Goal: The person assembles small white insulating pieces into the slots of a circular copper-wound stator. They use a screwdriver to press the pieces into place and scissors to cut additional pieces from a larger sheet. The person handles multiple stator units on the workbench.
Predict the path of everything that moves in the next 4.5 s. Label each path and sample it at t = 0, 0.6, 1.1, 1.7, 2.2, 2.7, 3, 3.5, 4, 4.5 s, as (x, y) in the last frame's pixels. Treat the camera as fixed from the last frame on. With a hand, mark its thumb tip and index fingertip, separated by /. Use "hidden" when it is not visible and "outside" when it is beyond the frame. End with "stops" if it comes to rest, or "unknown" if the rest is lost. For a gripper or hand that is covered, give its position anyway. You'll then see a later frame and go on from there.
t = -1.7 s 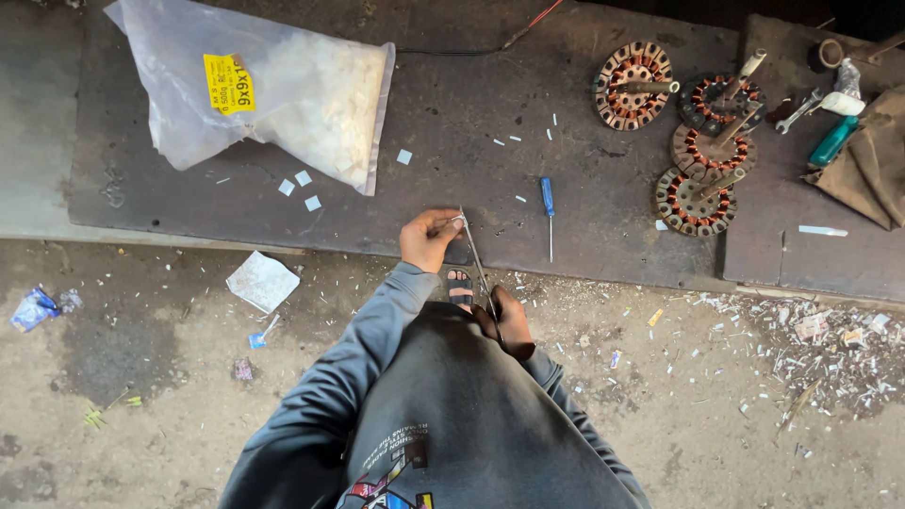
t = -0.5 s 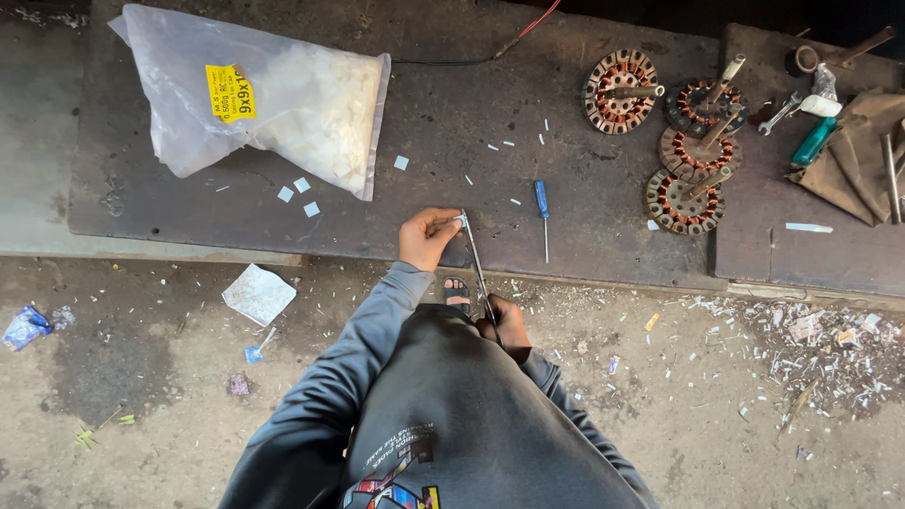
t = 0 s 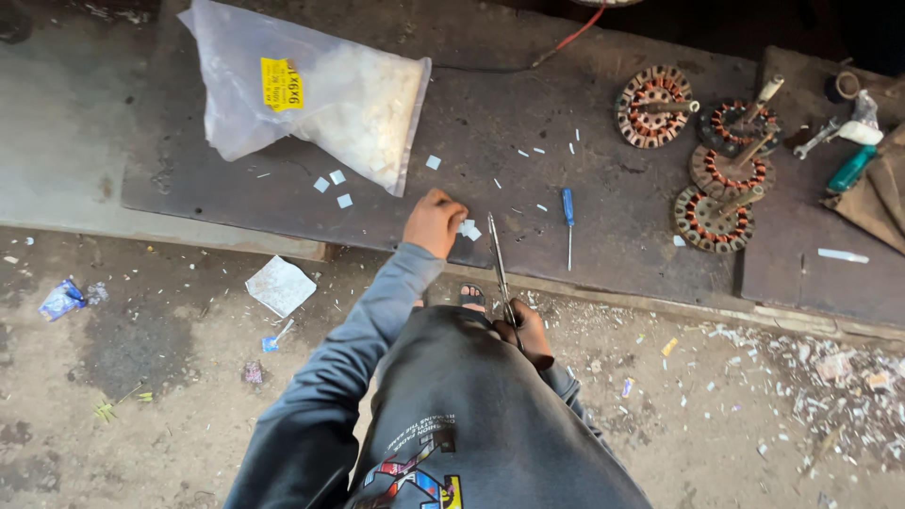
small white insulating square: (433, 161) (441, 163) (470, 191) (486, 234) (481, 227) hidden hidden hidden hidden hidden
small white insulating square: (344, 201) (344, 201) (344, 201) (344, 201) (344, 201) (344, 201) (343, 196) (420, 219) (493, 240) hidden
left hand: (463, 211)/(464, 209) (450, 157)/(455, 142) (478, 189)/(471, 163) (489, 231)/(488, 222) (478, 223)/(481, 212) (374, 210)/(370, 193) (347, 190)/(326, 188) (377, 198)/(375, 193) (496, 238)/(499, 231) (355, 211)/(356, 210)

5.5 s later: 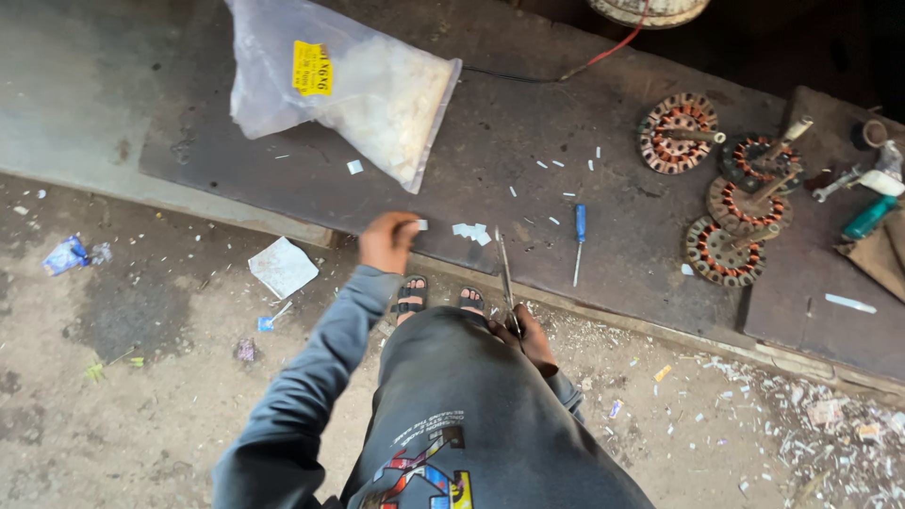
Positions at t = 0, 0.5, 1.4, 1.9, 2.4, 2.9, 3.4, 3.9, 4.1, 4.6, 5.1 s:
large metal scissors: (508, 286) (501, 293) (500, 293) (505, 294) (508, 291) (504, 290) (501, 293) (502, 290) (508, 288) (530, 186) (515, 182)
small white insulating square: (421, 225) (494, 242) (486, 239) hidden hidden hidden hidden hidden hidden hidden hidden
small white insulating square: (355, 167) (355, 167) (355, 167) (355, 167) (424, 207) (488, 244) (494, 252) (493, 249) (483, 241) (476, 233) (488, 242)
left hand: (415, 224)/(414, 217) (496, 242)/(498, 233) (484, 235)/(487, 226) (381, 180)/(372, 160) (386, 256)/(397, 235) (488, 238)/(488, 226) (497, 251)/(497, 234) (491, 247)/(492, 229) (484, 241)/(485, 226) (471, 234)/(474, 223) (477, 241)/(483, 236)
right hand: (487, 321)/(506, 323) (487, 317)/(513, 325) (488, 320)/(506, 330) (484, 321)/(502, 332) (485, 319)/(505, 331) (483, 317)/(506, 323) (485, 320)/(503, 320) (489, 322)/(507, 328) (488, 314)/(518, 329) (514, 234)/(544, 207) (492, 242)/(486, 239)

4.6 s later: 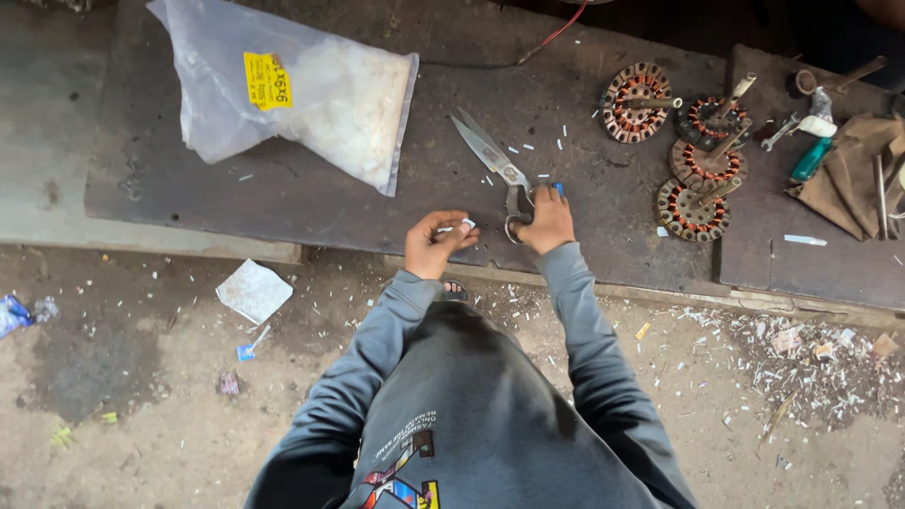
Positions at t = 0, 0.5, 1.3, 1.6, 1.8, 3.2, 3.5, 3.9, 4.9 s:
dark copper-wound stator: (713, 122) (713, 122) (713, 122) (713, 122) (713, 122) (837, 39) (729, 186) (639, 237) (647, 231)
small white insulating square: (468, 223) (484, 229) (547, 314) hidden hidden hidden hidden hidden hidden
left hand: (465, 225)/(466, 214) (475, 230)/(480, 225) (461, 311)/(487, 316) (517, 299)/(500, 288) (573, 284)/(563, 277) (682, 235)/(669, 208) (730, 216)/(755, 162) (647, 240)/(634, 217) (646, 232)/(639, 217)
right hand: (505, 219)/(531, 189) (493, 229)/(485, 227) (549, 321)/(558, 317) (606, 312)/(612, 321) (680, 271)/(687, 272) (853, 11)/(884, 9) (749, 156)/(732, 158) (688, 235)/(677, 238) (666, 230)/(671, 220)

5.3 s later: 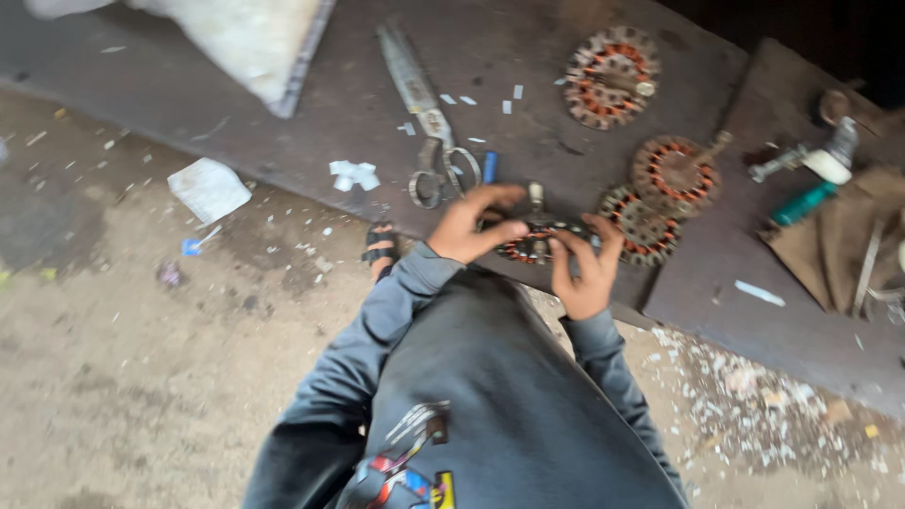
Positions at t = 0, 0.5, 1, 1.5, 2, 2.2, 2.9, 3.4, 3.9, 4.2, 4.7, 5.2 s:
dark copper-wound stator: (539, 238) (536, 237) (519, 235) (525, 240) (551, 240) stops
small white insulating square: hidden (368, 173) (434, 187) (535, 222) (581, 235) (577, 240) (569, 240) (571, 241) (573, 242) (567, 242) (567, 240) (568, 234)
left hand: (517, 231)/(516, 196) (363, 178)/(369, 160) (426, 183)/(433, 173) (524, 214)/(531, 200) (555, 247)/(554, 216) (553, 243)/(553, 222) (560, 243)/(557, 222) (558, 244)/(559, 218) (563, 242)/(557, 218) (564, 243)/(559, 218) (567, 240)/(561, 217) (563, 253)/(560, 215)
right hand: (557, 243)/(561, 233) (552, 238)/(565, 224) (510, 237)/(513, 221) (543, 223)/(546, 216) (592, 241)/(594, 236) (587, 247)/(584, 238) (594, 247)/(579, 240) (589, 243)/(581, 235) (591, 243)/(585, 236) (590, 245)/(582, 240) (597, 240)/(584, 235) (586, 240)/(582, 233)

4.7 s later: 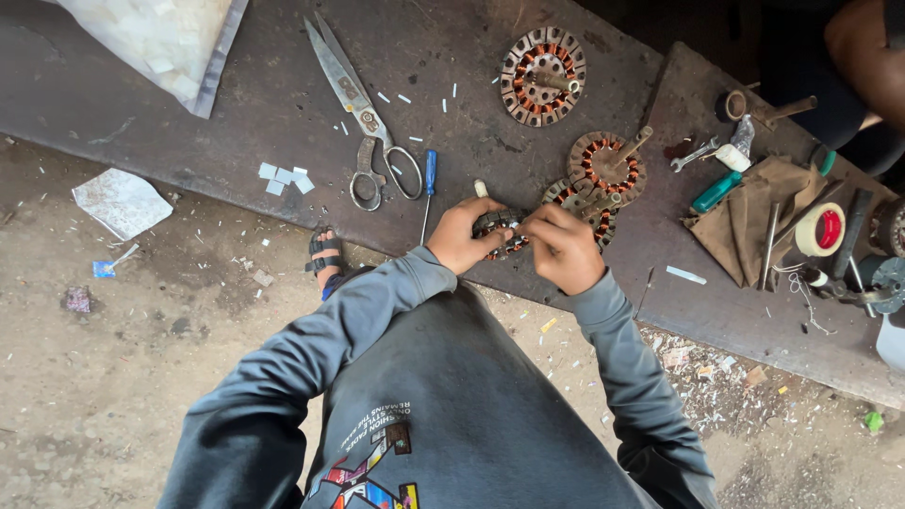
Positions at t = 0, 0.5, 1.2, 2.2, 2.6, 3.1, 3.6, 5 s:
dark copper-wound stator: (499, 232) (494, 233) (486, 293) (484, 275) (482, 275) (472, 277) stops
left hand: (508, 234)/(502, 212) (505, 246)/(500, 210) (479, 309)/(490, 283) (471, 287)/(480, 263) (475, 288)/(479, 266) (465, 288)/(466, 265) (467, 290)/(466, 267) (471, 308)/(478, 282)
right hand: (536, 232)/(524, 228) (526, 232)/(522, 225) (475, 308)/(502, 277) (482, 289)/(506, 250) (483, 289)/(509, 248) (474, 289)/(501, 252) (482, 288)/(495, 259) (476, 232)/(482, 240)

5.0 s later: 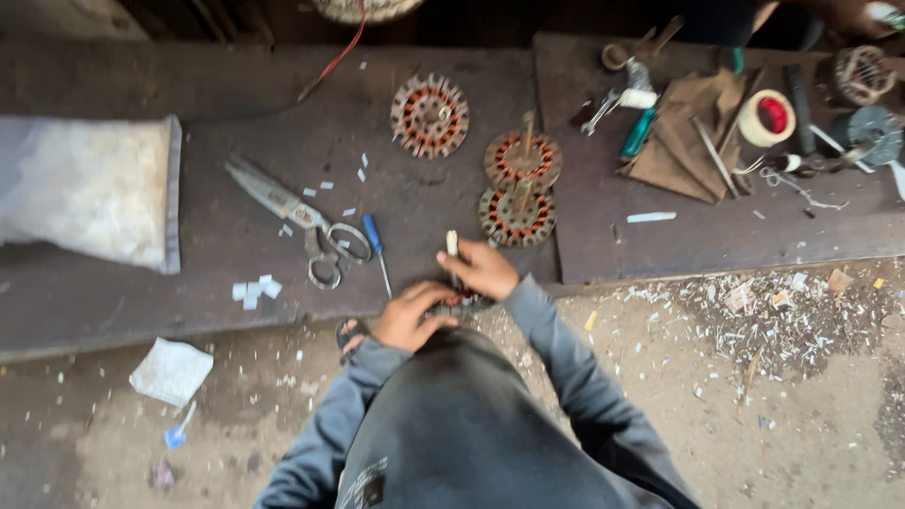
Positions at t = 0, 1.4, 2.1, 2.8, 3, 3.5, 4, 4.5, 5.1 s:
dark copper-wound stator: (460, 300) (649, 206) (627, 209) stops
olive-brown copper-wound stator: (516, 213) (532, 244) (432, 255) (424, 259) (426, 260) (417, 258) stops
left hand: (457, 322)/(453, 297) (529, 256)/(517, 231) (432, 260)/(420, 241) (423, 262)/(417, 243) (422, 262)/(417, 244) (361, 262)/(347, 249) (280, 276)/(275, 268) (294, 279)/(282, 273) (280, 278)/(273, 260)
right hand: (439, 256)/(451, 261) (607, 235)/(624, 219) (448, 257)/(446, 241) (497, 249)/(496, 234) (499, 255)/(497, 242) (503, 241)/(521, 214) (446, 261)/(451, 239) (443, 271)/(446, 251) (422, 287)/(421, 268)

